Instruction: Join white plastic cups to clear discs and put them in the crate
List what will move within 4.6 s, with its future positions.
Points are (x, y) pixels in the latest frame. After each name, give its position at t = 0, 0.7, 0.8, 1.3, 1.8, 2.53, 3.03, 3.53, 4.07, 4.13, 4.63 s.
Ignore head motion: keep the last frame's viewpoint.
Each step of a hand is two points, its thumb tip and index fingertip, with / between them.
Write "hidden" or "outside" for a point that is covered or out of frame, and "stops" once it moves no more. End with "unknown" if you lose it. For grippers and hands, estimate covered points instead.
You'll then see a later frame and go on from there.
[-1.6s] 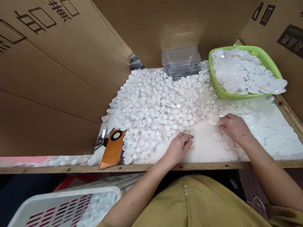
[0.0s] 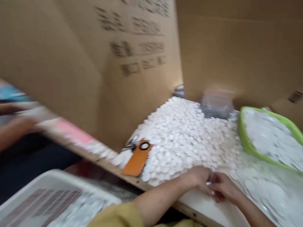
clear plastic disc: hidden hidden hidden hidden (238, 191) (207, 185) (208, 183) hidden hidden hidden hidden
white plastic cup: hidden hidden hidden hidden hidden hidden hidden hidden (189, 172) (194, 177) (196, 181)
clear plastic disc: hidden hidden hidden hidden hidden hidden hidden (235, 172) (237, 174) (236, 174) (221, 185)
right hand: (207, 187)/(210, 184) (227, 169)/(225, 169) (226, 164)/(223, 162) (213, 185)/(209, 183) (237, 193)/(239, 190) (204, 183)/(211, 182) (204, 183)/(209, 180) (238, 171)/(240, 166) (235, 173)/(239, 174) (234, 174)/(237, 175) (218, 183)/(220, 182)

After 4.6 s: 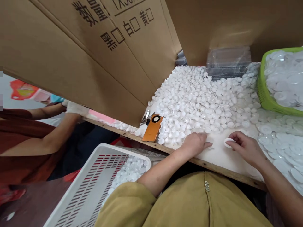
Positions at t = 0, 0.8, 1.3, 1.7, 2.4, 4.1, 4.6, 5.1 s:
white plastic cup: (205, 140) (209, 144) (209, 141) (163, 154) hidden hidden hidden hidden
clear plastic disc: (229, 143) (211, 144) (210, 142) (164, 154) hidden hidden hidden hidden
left hand: (211, 145)/(204, 141) (214, 148)/(210, 144) (211, 149)/(209, 142) (164, 159)/(166, 155) (209, 133)/(210, 129) unknown
right hand: (226, 140)/(229, 140) (209, 142)/(213, 142) (208, 142)/(213, 141) (213, 141)/(216, 142) (236, 133)/(236, 131) (206, 135)/(215, 142) (257, 122)/(258, 114) (255, 125)/(254, 118)

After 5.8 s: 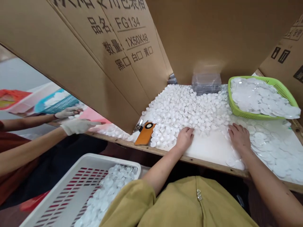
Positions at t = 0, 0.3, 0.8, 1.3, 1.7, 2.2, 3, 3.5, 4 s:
white plastic cup: hidden hidden hidden (202, 135) (202, 142) (202, 146) (199, 144) (199, 142) (201, 141)
clear plastic disc: hidden (231, 129) (232, 129) (226, 128) (225, 132) (206, 144) (201, 145) (200, 142) (202, 141)
left hand: (191, 135)/(194, 130) (193, 137)/(196, 133) (200, 147)/(204, 144) (201, 146)/(204, 142) (203, 146)/(205, 141) (204, 149)/(203, 144) (203, 150)/(201, 144) (200, 146)/(200, 143) (202, 146)/(201, 141)
right hand: (230, 130)/(230, 126) (230, 130)/(233, 126) (230, 130)/(234, 127) (226, 129)/(225, 128) (225, 133)/(223, 128) (203, 141)/(206, 143) (199, 143)/(205, 144) (199, 141)/(204, 142) (201, 142)/(205, 141)

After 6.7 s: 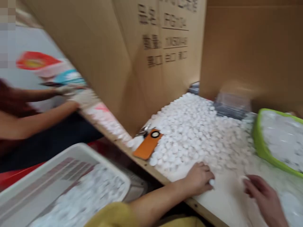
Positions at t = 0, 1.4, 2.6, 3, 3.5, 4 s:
clear plastic disc: (244, 181) (219, 182) hidden hidden hidden hidden
white plastic cup: hidden hidden hidden hidden (222, 175) (221, 182)
clear plastic disc: hidden hidden (249, 181) (246, 183) (247, 182) (224, 183)
left hand: (215, 192)/(214, 181) (223, 188)/(216, 183) (134, 178)/(131, 177) (200, 165)/(198, 168) (221, 178)/(221, 173) (227, 189)/(220, 182)
right hand: (237, 173)/(237, 176) (216, 178)/(222, 182) (248, 183)/(249, 179) (246, 182)/(247, 183) (248, 182)/(246, 179) (222, 180)/(225, 181)

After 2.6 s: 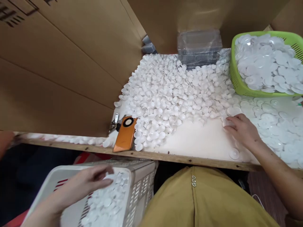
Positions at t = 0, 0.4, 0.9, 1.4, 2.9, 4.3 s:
white plastic cup: hidden hidden (203, 129) (203, 136) (200, 137) hidden
clear plastic disc: (227, 123) (224, 126) (224, 125) (205, 136) (201, 138) hidden
left hand: (114, 177)/(113, 177) (175, 135)/(175, 137) (202, 132)/(202, 128) (209, 139)/(203, 135) (205, 144)/(199, 137) (126, 153)/(127, 152)
right hand: (226, 126)/(226, 121) (224, 126)/(225, 126) (226, 125)/(224, 123) (203, 134)/(206, 133) (197, 138)/(206, 137) (228, 125)/(226, 125)

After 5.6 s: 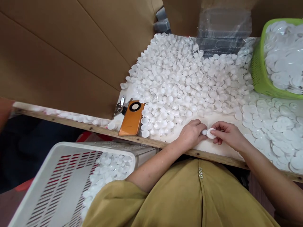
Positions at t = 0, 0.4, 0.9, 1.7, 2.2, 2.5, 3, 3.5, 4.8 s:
clear plastic disc: (212, 133) (205, 134) (206, 133) (205, 136) (209, 135) (205, 137) (207, 135) (206, 136) (206, 137)
left hand: (207, 137)/(206, 131) (207, 137)/(202, 134) (206, 140)/(203, 134) (206, 138)/(202, 135) (204, 139)/(204, 135) (207, 138)/(203, 136) (207, 138)/(201, 136) (209, 139)/(205, 136) (207, 138)/(204, 136)
right hand: (209, 131)/(212, 132) (202, 131)/(208, 130) (202, 130)/(209, 131) (202, 134)/(208, 134) (206, 133)/(211, 132) (202, 135)/(210, 134) (203, 133)/(211, 133) (203, 135)/(210, 134) (202, 136)/(209, 136)

